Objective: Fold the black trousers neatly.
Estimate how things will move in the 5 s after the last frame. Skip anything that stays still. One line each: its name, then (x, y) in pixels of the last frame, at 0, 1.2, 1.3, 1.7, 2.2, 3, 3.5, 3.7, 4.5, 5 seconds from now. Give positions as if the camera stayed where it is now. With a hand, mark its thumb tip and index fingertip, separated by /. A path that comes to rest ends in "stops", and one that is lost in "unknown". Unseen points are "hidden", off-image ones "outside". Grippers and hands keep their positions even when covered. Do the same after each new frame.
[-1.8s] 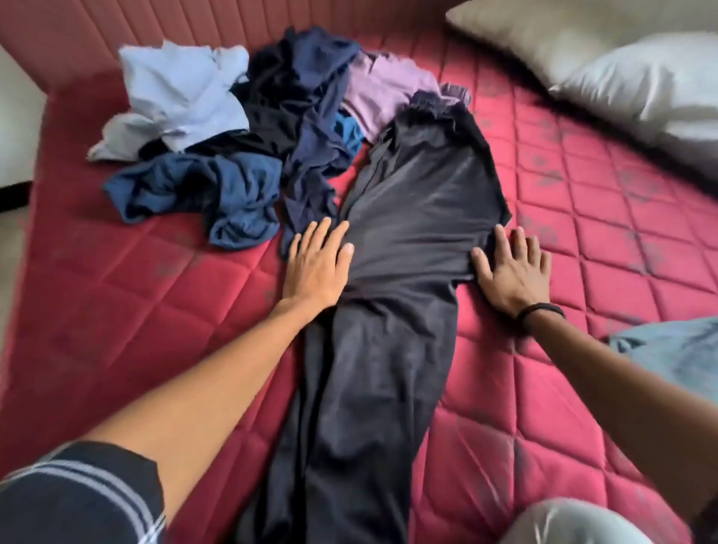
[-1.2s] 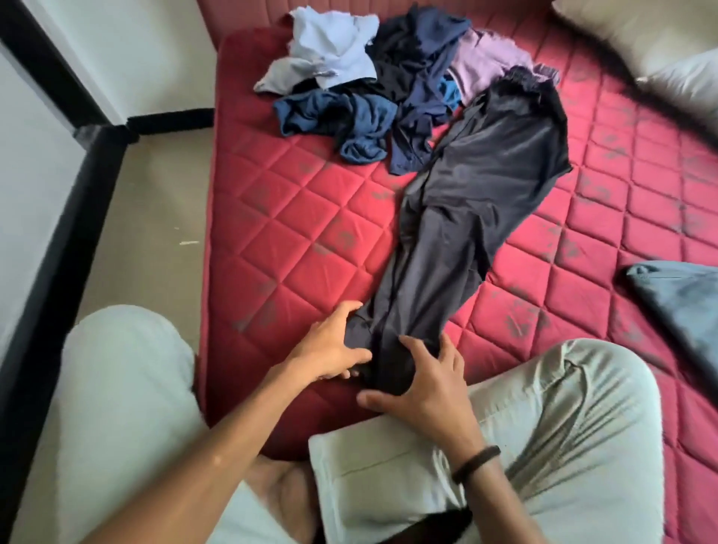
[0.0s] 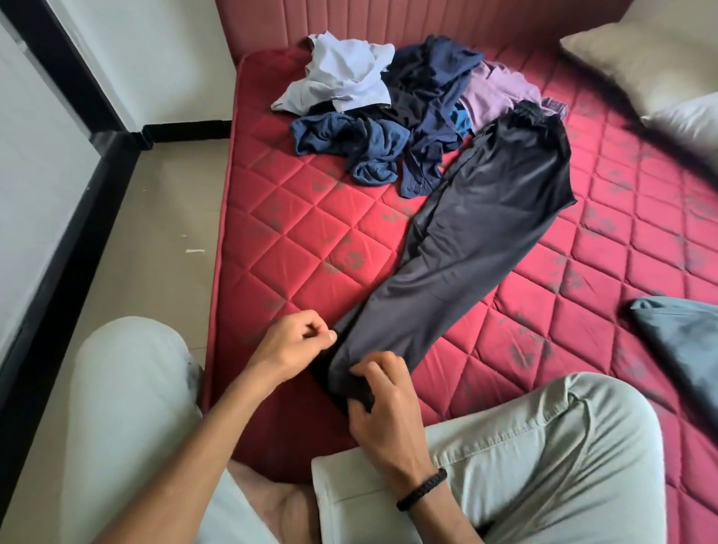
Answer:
black trousers: (471, 230) (455, 236) (457, 231) (439, 239) (433, 241) (445, 235) (450, 222) (449, 218) (432, 222) (432, 236)
left hand: (333, 335)/(321, 342) (322, 308)/(313, 317) (331, 308)/(317, 313) (312, 299)/(304, 313) (345, 331)/(318, 334) (338, 335)/(315, 343) (347, 311)/(330, 312) (335, 301)/(320, 304) (325, 340)/(289, 339) (299, 271)/(306, 245)
right hand: (360, 393)/(357, 372) (374, 254)/(365, 250) (397, 238)/(380, 231) (421, 202)/(412, 202) (427, 294)/(438, 279) (436, 275)/(452, 254) (444, 198)/(435, 192) (445, 179)/(447, 176) (370, 372)/(343, 331) (315, 343)/(316, 317)

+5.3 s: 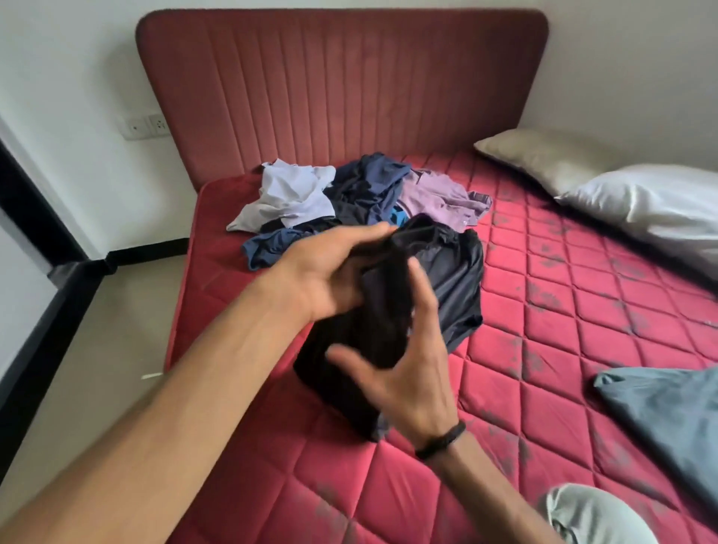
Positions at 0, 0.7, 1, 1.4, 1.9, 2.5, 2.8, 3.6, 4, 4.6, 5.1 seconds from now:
black trousers: (387, 308) (411, 309) (403, 311) (404, 309) (407, 315) (412, 328) (346, 401) (353, 389) (353, 389) (347, 397) (305, 411)
left hand: (397, 232)/(407, 243) (356, 345)/(334, 346) (337, 349)/(319, 357) (337, 353)/(319, 358) (299, 346)/(296, 351) (333, 358)/(307, 374) (232, 452)/(199, 453) (352, 430)/(328, 389) (359, 416)/(332, 378) (388, 325)/(376, 325) (289, 460)/(307, 457)
right hand: (337, 346)/(405, 268) (396, 364)/(422, 367) (391, 389)/(405, 404) (397, 397)/(414, 414) (397, 403)/(410, 410) (389, 436)/(397, 448) outside/(338, 541) (397, 328)/(405, 323) (386, 310)/(392, 304) (403, 302)/(426, 302) (277, 479)/(282, 450)

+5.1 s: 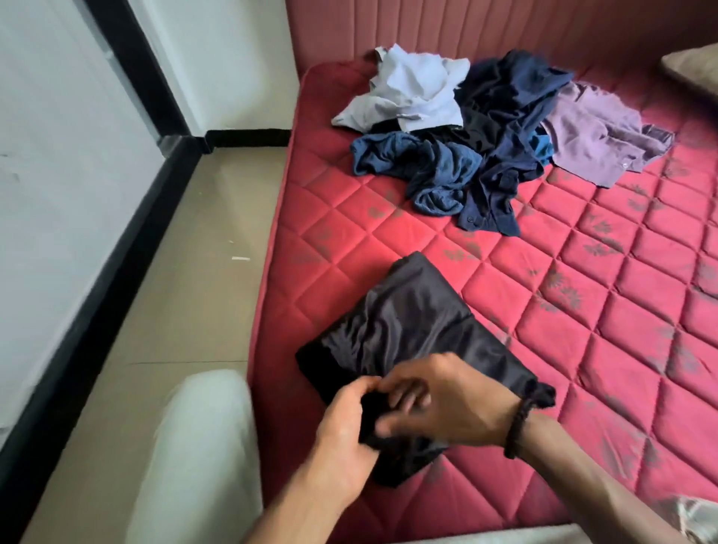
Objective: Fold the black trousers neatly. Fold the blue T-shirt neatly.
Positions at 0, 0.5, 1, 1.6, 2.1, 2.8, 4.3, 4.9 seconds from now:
black trousers: (415, 342) (418, 351) (403, 365) (397, 364) (403, 390) (420, 378) outside outside
left hand: (390, 384)/(411, 388) (371, 412)/(328, 408) (291, 362)/(277, 331) (378, 399)/(351, 347) (385, 368)/(359, 312) (410, 358)/(394, 359) outside (664, 367)/(668, 326)
right hand: (382, 401)/(384, 372) (422, 334)/(437, 302) (463, 405)/(485, 421) (387, 319)/(420, 308) (465, 412)/(471, 409) (518, 395)/(504, 378) outside (685, 342)/(707, 337)

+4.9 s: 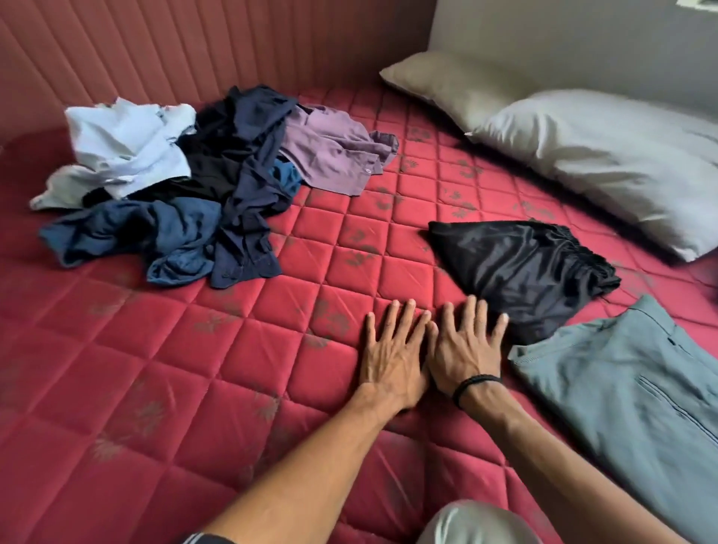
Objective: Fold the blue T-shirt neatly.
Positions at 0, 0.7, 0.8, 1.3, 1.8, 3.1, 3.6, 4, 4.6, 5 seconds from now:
blue T-shirt: (146, 233) (146, 233) (146, 233) (131, 249) (117, 306) (93, 419) (106, 410) (105, 406) (123, 345) (133, 310)
left hand: (426, 357)/(423, 312) (201, 328)/(184, 287) (188, 324)/(171, 289) (151, 354)/(157, 310) (131, 445)/(140, 437) outside outside outside (108, 473)/(98, 409) (127, 399)/(119, 353)
right hand: (434, 325)/(455, 307) (198, 310)/(192, 271) (187, 306)/(173, 277) (165, 363)/(184, 375) (159, 482)/(196, 490) outside/(144, 481) outside/(156, 473) outside/(159, 449) (137, 450)/(103, 386) (133, 372)/(119, 349)

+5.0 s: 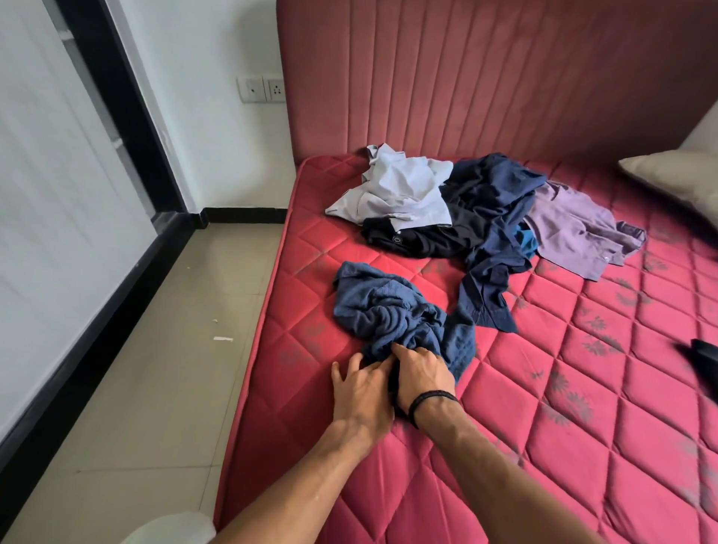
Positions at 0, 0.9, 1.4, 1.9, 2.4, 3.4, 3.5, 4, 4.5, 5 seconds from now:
blue T-shirt: (398, 317) (404, 288) (407, 290) (405, 335) (495, 526) outside outside (553, 454) (513, 388) (469, 350)
left hand: (392, 389)/(393, 349) (405, 341)/(402, 316) (400, 345)/(399, 314) (379, 389)/(379, 355) (384, 469)/(365, 419) (456, 237)/(462, 245) (551, 210)/(539, 208) outside outside (473, 7)/(480, 46)
right hand: (401, 370)/(390, 345) (406, 321)/(400, 315) (411, 337)/(402, 311) (455, 404)/(419, 403) (632, 535)/(606, 508) (519, 369)/(552, 405) (560, 286)/(547, 294) outside (682, 77)/(703, 81) outside

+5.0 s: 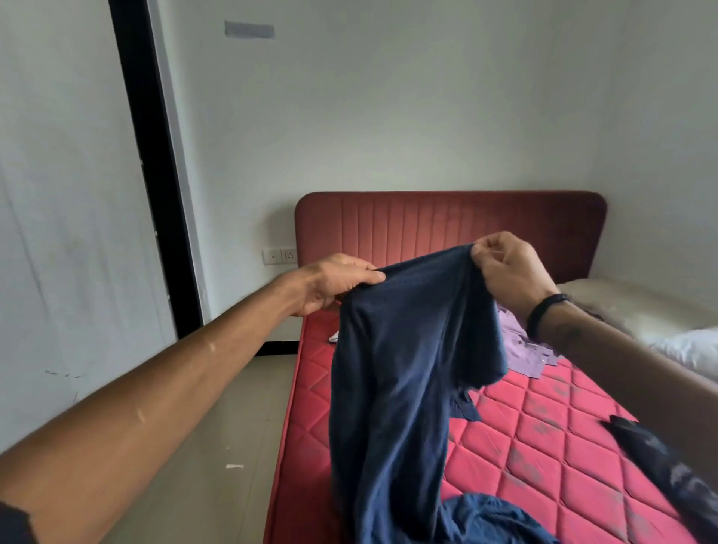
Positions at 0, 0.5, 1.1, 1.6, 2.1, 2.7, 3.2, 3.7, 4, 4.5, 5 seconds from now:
blue T-shirt: (404, 381) (459, 377) (474, 361) (475, 354) (471, 295) (476, 282) outside (564, 319) (539, 447) (448, 462) (442, 464)
left hand: (385, 278)/(391, 282) (437, 292)/(434, 293) (365, 312)/(357, 303) (356, 263)/(344, 263) (313, 140)/(324, 131) (375, 146)/(369, 117) (582, 153)/(563, 130) (505, 231)/(466, 238) (416, 373)/(402, 335) (345, 412)/(341, 376) (369, 462)/(358, 443)
right hand: (475, 249)/(474, 255) (474, 224)/(491, 210) (605, 219)/(606, 223) (610, 234)/(601, 231) (601, 145)/(596, 152) (709, 118)/(691, 124) unknown

